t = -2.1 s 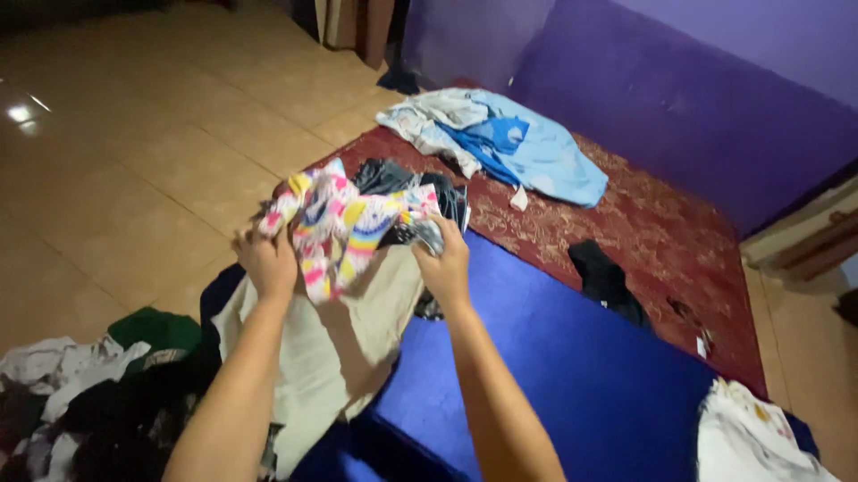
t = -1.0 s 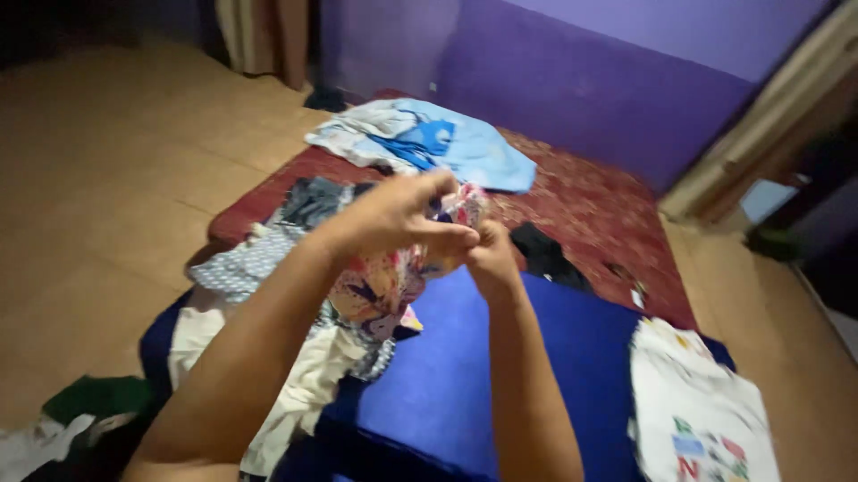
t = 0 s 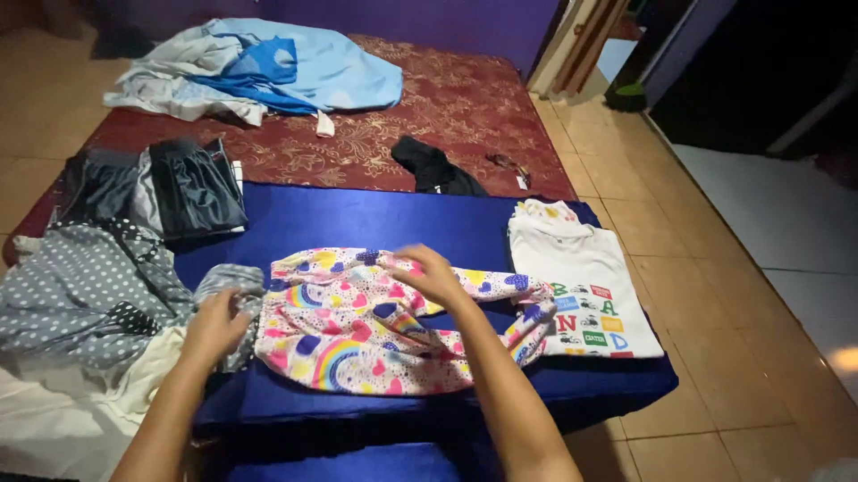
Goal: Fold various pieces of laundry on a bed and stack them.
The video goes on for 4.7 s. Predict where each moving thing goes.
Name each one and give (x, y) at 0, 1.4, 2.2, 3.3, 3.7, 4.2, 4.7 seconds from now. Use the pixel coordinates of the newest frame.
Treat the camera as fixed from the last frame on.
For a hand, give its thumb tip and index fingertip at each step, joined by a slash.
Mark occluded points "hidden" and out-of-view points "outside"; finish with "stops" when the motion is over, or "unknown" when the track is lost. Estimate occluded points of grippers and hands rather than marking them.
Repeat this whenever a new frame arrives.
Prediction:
heart and rainbow print pants: (389, 325) (366, 337) (326, 346) (368, 327) (403, 260) (439, 177) (409, 222)
bunch of grey polka-dot and cream clothes: (107, 335) (166, 448) stops
left hand: (255, 310)/(241, 286) (255, 344)/(244, 348) (184, 321)/(190, 322) (360, 254)/(360, 248) (307, 120)/(307, 140) outside (483, 11)/(452, 15)
right hand: (394, 274)/(397, 253) (530, 326)/(546, 324) (502, 314)/(513, 315) (383, 277)/(378, 254) (555, 173)/(524, 172) (743, 14)/(698, 67) (492, 9)/(492, 46)

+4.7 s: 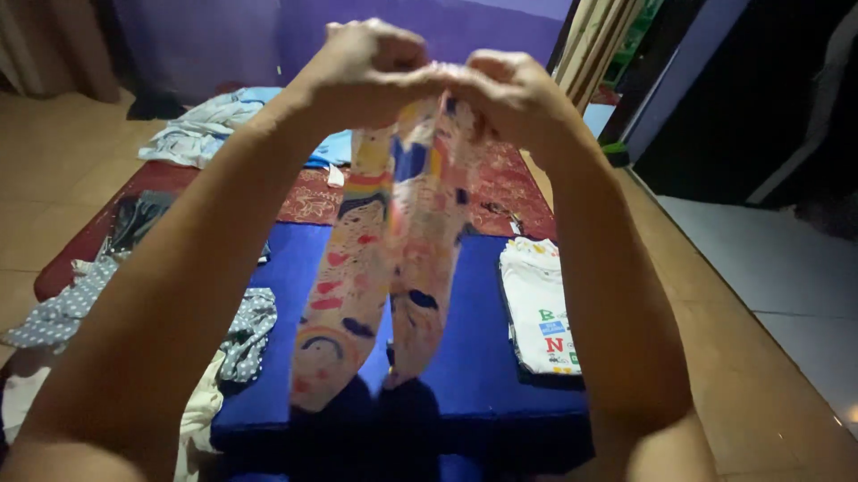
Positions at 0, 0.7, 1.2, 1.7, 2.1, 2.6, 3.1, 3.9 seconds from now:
heart and rainbow print pants: (395, 228) (431, 225) (375, 224) (369, 220) (362, 345) (365, 348) (362, 350) (356, 354)
left hand: (443, 77)/(425, 79) (500, 96)/(490, 40) unknown
right hand: (451, 76)/(455, 100) (496, 79)/(505, 20) (378, 340)/(388, 311) (503, 278)/(495, 266) (494, 354)/(501, 351) (502, 334)/(516, 334) (498, 331)/(509, 341) (511, 331)/(510, 328)

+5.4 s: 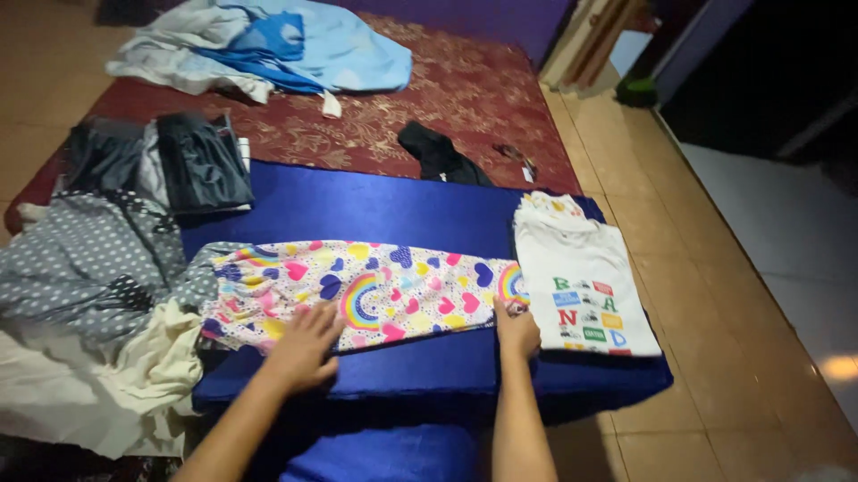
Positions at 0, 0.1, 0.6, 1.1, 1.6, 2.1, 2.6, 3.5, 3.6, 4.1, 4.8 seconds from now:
heart and rainbow print pants: (359, 295) (363, 295) (357, 293) (398, 291) (413, 294) (405, 301) (379, 297) (372, 291) (360, 290) (310, 282) (332, 291)
left hand: (334, 361)/(344, 316) (356, 351)/(363, 312) (342, 327)/(335, 308) (264, 295)/(255, 292) (285, 294)/(283, 298) (329, 301)/(316, 263) (390, 272)/(400, 284) (421, 299)/(403, 280) (399, 296)/(402, 275) (314, 306)/(347, 287) (208, 338)/(168, 274)
right hand: (496, 301)/(514, 321) (497, 303)/(510, 308) (497, 291)/(544, 296) (543, 281)/(574, 273) (546, 283)/(573, 284) (545, 291)/(565, 291) (478, 252)/(476, 247) (462, 272)/(461, 267) (436, 258)/(435, 246) (303, 299)/(305, 274) (330, 301)/(327, 288)

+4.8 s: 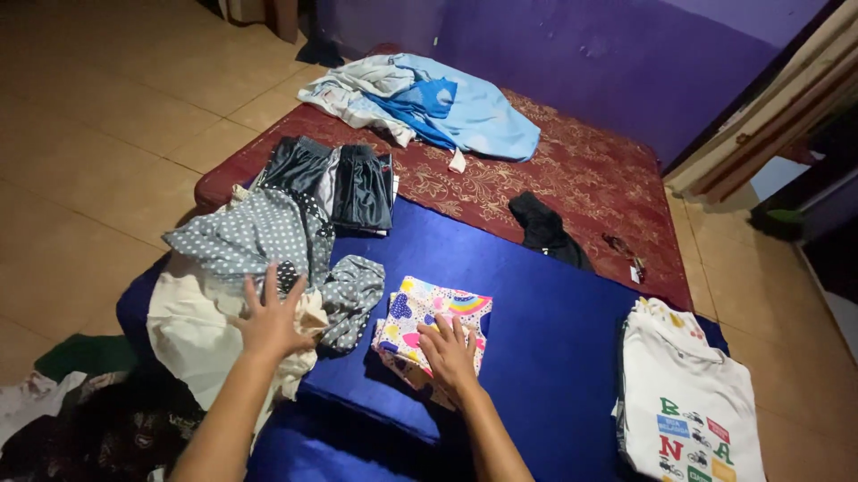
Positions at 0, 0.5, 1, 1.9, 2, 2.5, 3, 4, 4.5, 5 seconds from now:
heart and rainbow print pants: (433, 332) (433, 332) (433, 332) (438, 339) (438, 341) (392, 290) (357, 329) (263, 236) (267, 266) (269, 278)
bunch of grey polka-dot and cream clothes: (241, 288) (264, 297) (341, 388) (340, 441) (297, 437) stops
left hand: (319, 340)/(308, 274) (297, 294)/(278, 281) (323, 320)/(269, 276) (221, 465)/(219, 437) (262, 422)/(241, 404) (366, 337)/(399, 334) (335, 345)/(312, 332) (218, 243)/(221, 215) (231, 263)/(229, 268) (220, 244)/(215, 242)
right hand: (421, 341)/(420, 328) (349, 371)/(379, 304) (376, 384)/(368, 378) (473, 338)/(498, 336) (469, 335)/(473, 344) (421, 286)/(412, 270) (421, 335)/(434, 330) (316, 243)/(316, 233) (297, 268)/(316, 251) (311, 257)/(319, 260)

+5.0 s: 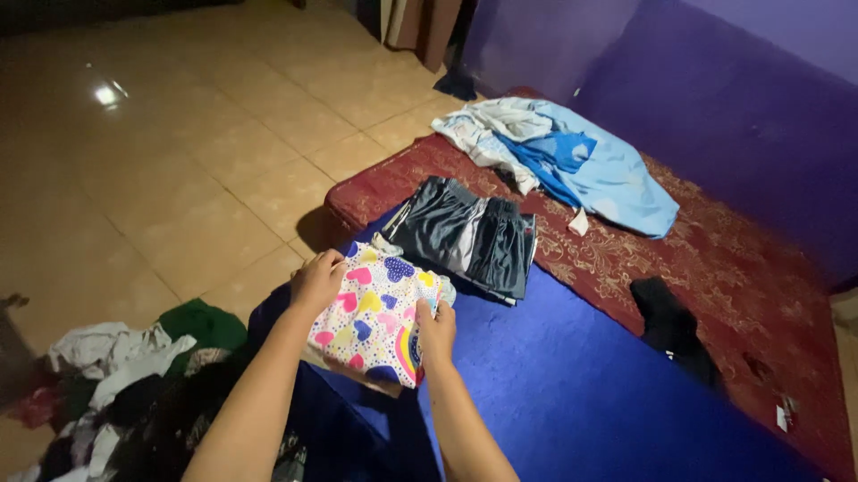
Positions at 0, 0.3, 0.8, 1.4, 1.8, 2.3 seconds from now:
heart and rainbow print pants: (377, 313) (369, 308) (375, 301) stops
left hand: (343, 266)/(337, 262) (300, 278)/(289, 270) (300, 325)/(297, 314) (298, 305)/(308, 298) (316, 300)/(312, 283) (379, 291)/(376, 263)
right hand: (420, 301)/(425, 305) (408, 313)/(432, 297) (374, 365)/(368, 328) (382, 356)/(382, 331) (397, 340)/(421, 312) (377, 317)/(387, 290)

